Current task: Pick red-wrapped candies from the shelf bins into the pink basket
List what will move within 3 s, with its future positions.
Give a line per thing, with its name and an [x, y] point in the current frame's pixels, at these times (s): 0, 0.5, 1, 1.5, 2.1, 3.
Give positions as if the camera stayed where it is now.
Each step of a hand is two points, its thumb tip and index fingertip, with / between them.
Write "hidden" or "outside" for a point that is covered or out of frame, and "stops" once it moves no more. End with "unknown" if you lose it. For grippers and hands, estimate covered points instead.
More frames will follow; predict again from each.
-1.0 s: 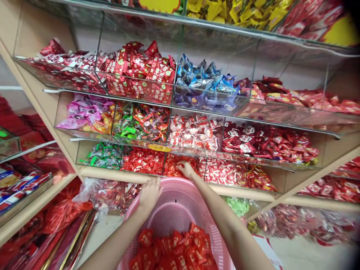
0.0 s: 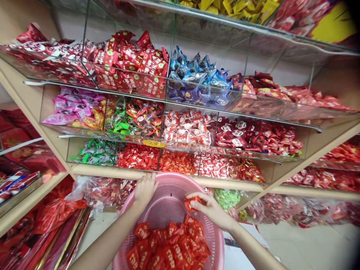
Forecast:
handful of orange-red candies: [192, 203] [198, 225] hidden hidden hidden hidden
right hand: [192, 203]/[187, 199] [201, 229]/[195, 227] [195, 246]/[188, 229] [185, 228]/[179, 218] [169, 253]/[165, 224] [191, 216]/[187, 198]

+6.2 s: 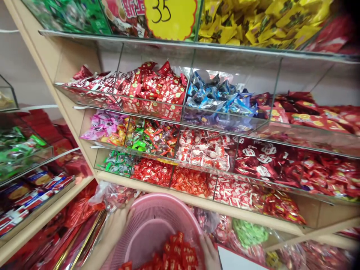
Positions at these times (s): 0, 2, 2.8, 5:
pink plastic basket: [159, 237] [149, 239] [154, 235] [154, 236]
left hand: [131, 208]/[133, 199] [140, 202]/[145, 193] [143, 202]/[148, 194] [146, 202]/[150, 194]

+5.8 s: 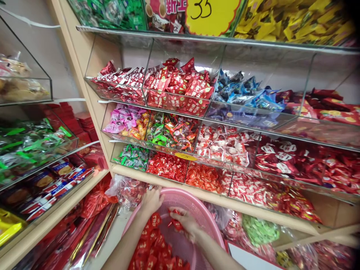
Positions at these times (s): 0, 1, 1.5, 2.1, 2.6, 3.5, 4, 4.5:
pink plastic basket: [173, 233] [175, 239] stops
handful of red-wrapped candies: [175, 220] [168, 216] [165, 218] [169, 215] [169, 214] [170, 221] [170, 221] hidden
right hand: [170, 212]/[169, 209] [165, 218]/[165, 206] [161, 222]/[156, 212] [159, 225]/[150, 213] [158, 220]/[154, 207] outside [175, 218]/[177, 214] unknown

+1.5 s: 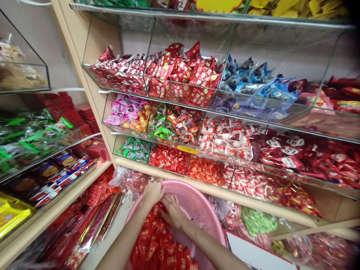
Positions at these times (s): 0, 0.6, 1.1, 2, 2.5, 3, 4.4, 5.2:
pink plastic basket: [175, 228] [175, 229] [175, 229] [176, 230] [175, 229] [176, 227] [172, 215] [173, 215]
right hand: [163, 211]/[157, 202] [160, 214]/[152, 203] [159, 209]/[155, 197] outside/[143, 263] [176, 209]/[178, 204] unknown

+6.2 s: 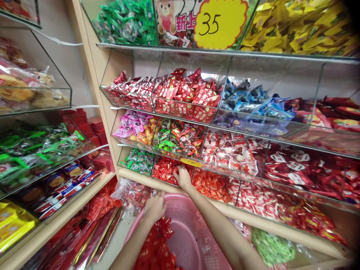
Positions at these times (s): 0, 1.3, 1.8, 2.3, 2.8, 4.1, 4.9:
handful of red-wrapped candies: [177, 172] [175, 195] [177, 214] [171, 214] [169, 215] [168, 222] [168, 222]
right hand: [175, 173]/[175, 169] [174, 199]/[171, 190] [171, 215]/[173, 215] [172, 216]/[168, 209] [168, 219]/[166, 205] [183, 181]/[183, 177] [170, 181]/[178, 173]

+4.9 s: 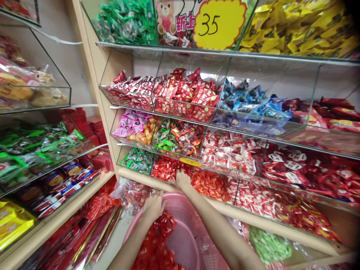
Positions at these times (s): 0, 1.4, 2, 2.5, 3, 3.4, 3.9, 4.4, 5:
handful of red-wrapped candies: hidden hidden [177, 176] [178, 175] [179, 172] [178, 172] [169, 213] [161, 212] [161, 211]
right hand: [169, 180]/[177, 172] [169, 180]/[176, 174] [171, 180]/[176, 173] [175, 178]/[177, 173] [176, 173]/[179, 167] [175, 173]/[176, 169] [165, 214]/[165, 211] [159, 216]/[160, 205] [158, 216]/[162, 202]

